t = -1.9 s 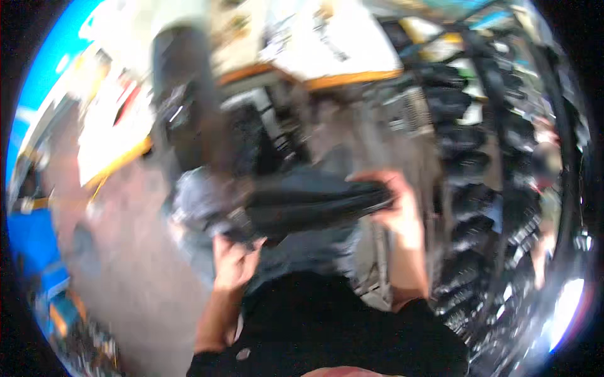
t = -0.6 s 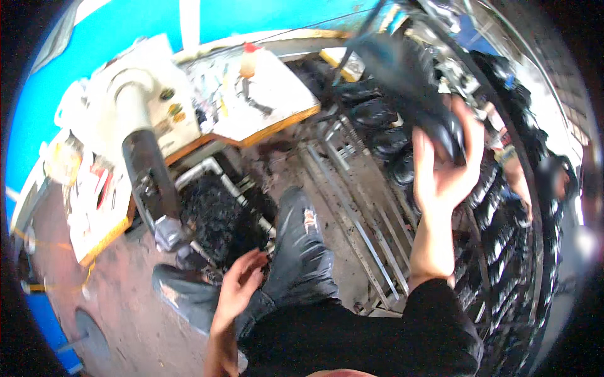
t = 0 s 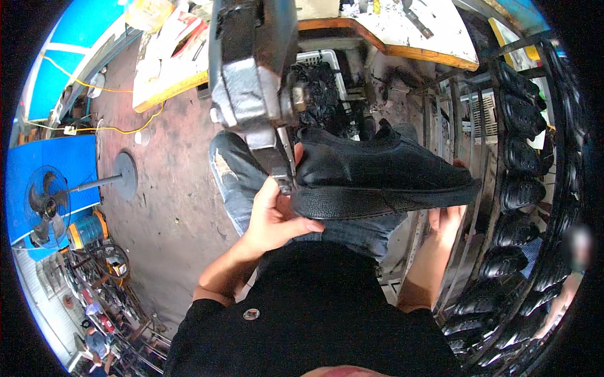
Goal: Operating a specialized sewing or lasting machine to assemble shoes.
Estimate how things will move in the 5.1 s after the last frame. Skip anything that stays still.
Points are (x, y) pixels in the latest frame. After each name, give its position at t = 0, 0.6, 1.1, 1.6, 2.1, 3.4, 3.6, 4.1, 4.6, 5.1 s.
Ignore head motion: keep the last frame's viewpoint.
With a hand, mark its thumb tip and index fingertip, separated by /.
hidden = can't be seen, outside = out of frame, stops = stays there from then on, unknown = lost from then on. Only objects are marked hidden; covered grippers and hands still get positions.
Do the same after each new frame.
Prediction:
black leather shoe: (377, 177) (347, 172) (269, 156) (283, 172) (319, 181) (334, 168) (298, 166) (264, 167) (284, 182) (308, 183)
left hand: (322, 234)/(288, 148) (264, 198)/(239, 145) (204, 193)/(177, 147) (299, 199)/(296, 147) (298, 204)/(292, 158) (247, 180)/(228, 150) (226, 181)/(208, 154) (258, 210)/(218, 147) (291, 205)/(271, 149) (280, 208)/(254, 159)
right hand: (454, 202)/(454, 162) (436, 193)/(447, 138) (343, 195)/(368, 137) (308, 193)/(326, 146) (320, 204)/(339, 144) (406, 196)/(439, 121) (372, 205)/(403, 125) (306, 209)/(309, 138) (301, 216)/(329, 126) (316, 212)/(319, 154)

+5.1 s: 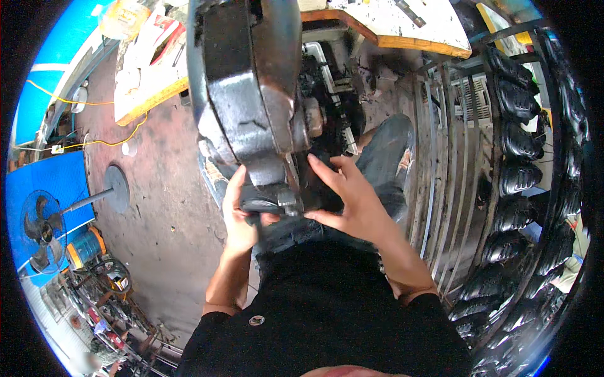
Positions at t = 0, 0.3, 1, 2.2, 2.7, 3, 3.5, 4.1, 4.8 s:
black leather shoe: (307, 188) (315, 187) (317, 177) (407, 153) hidden hidden hidden hidden hidden
black leather shoe: hidden hidden hidden hidden hidden hidden (478, 174) (368, 169) (292, 166)
left hand: (280, 217)/(246, 167) (302, 223)/(272, 162) (307, 217)/(290, 183) (327, 196)/(317, 141) (337, 217)/(352, 191) (331, 217)/(345, 190) (334, 197)/(337, 149) (304, 220)/(277, 165) (232, 205)/(200, 161)
right hand: (316, 217)/(315, 157) (326, 217)/(337, 157) (333, 213)/(338, 153) (451, 227)/(485, 191) unknown

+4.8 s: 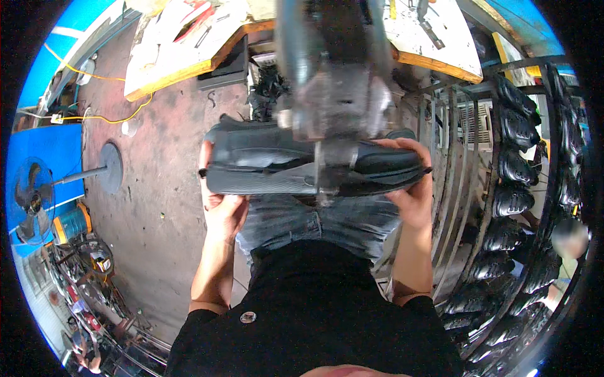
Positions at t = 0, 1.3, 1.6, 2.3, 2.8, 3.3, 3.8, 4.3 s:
black leather shoe: (307, 162) (294, 163) (301, 173) (328, 184) (370, 163) (373, 168) (403, 161) (296, 168)
left hand: (241, 194)/(212, 146) (245, 190)/(190, 143) (306, 218)/(275, 145) (320, 212)/(311, 157) (303, 200)/(293, 159) (314, 205)/(301, 159) (267, 172)/(260, 142) (199, 184)/(183, 152)
right hand: (385, 194)/(403, 138) (349, 201)/(376, 149) (329, 199)/(344, 147) (333, 200)/(356, 141) (411, 193)/(435, 137) (411, 195)/(438, 142) (436, 197)/(497, 140) (366, 217)/(404, 144)

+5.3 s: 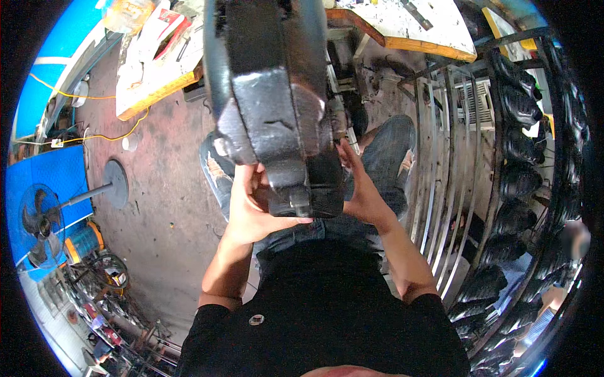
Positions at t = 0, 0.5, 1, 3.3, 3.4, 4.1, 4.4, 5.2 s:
black leather shoe: (316, 184) (350, 174) (378, 166) hidden hidden hidden hidden hidden
black leather shoe: hidden hidden hidden (379, 173) (378, 173) (267, 166) (279, 177) (331, 176)
left hand: (311, 221)/(271, 150) (314, 213)/(289, 163) (305, 208)/(293, 165) (300, 229)/(270, 162) (293, 224)/(261, 159) (218, 217)/(141, 174) (302, 224)/(274, 149) (301, 208)/(290, 161)
right hand: (326, 205)/(341, 148) (412, 197)/(419, 155) (448, 196)/(475, 129) (473, 197)/(476, 149) (472, 196)/(476, 147) (327, 202)/(350, 139) (314, 200)/(319, 148) (340, 179)/(349, 128)

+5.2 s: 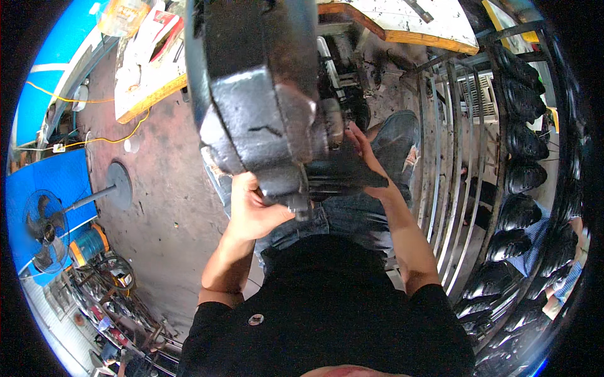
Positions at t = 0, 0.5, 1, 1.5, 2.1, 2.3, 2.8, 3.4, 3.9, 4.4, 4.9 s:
black leather shoe: (335, 174) (333, 172) (356, 153) (370, 165) (305, 178) (280, 181) (308, 187) (324, 184) (330, 180) (336, 174) (381, 163)
left hand: (305, 209)/(292, 160) (324, 218)/(313, 162) (299, 209)/(284, 164) (270, 176)/(269, 148) (210, 188)/(207, 157) (198, 202)/(165, 162) (296, 210)/(289, 151) (312, 230)/(280, 156) (318, 228)/(287, 157) (313, 217)/(284, 170) (317, 218)/(283, 156)
right hand: (344, 177)/(353, 125) (334, 139)/(318, 128) (391, 167)/(397, 117) (451, 201)/(471, 125) (372, 218)/(399, 137) (338, 221)/(355, 135) (321, 223)/(326, 139) (333, 211)/(352, 146) (342, 212)/(357, 150) (361, 204)/(375, 140) (447, 202)/(452, 132)

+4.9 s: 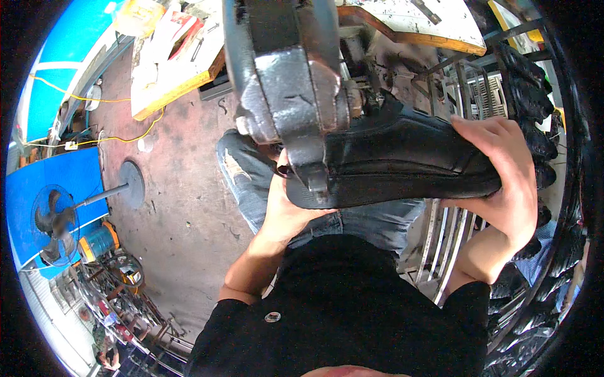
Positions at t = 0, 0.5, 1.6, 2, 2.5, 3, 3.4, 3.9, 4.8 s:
black leather shoe: hidden hidden hidden hidden hidden (329, 196) (342, 181) (360, 184) (388, 165)
black leather shoe: (392, 158) (390, 176) hidden hidden hidden hidden hidden hidden hidden
left hand: (330, 213)/(297, 154) (341, 227)/(322, 189) (375, 227)/(393, 206) (355, 214)/(368, 192) (364, 209)/(370, 167) (304, 194)/(305, 162) (298, 183)/(314, 141) (335, 220)/(325, 150) (338, 212)/(321, 142)
right hand: (456, 194)/(457, 124) (520, 170)/(492, 107) unknown

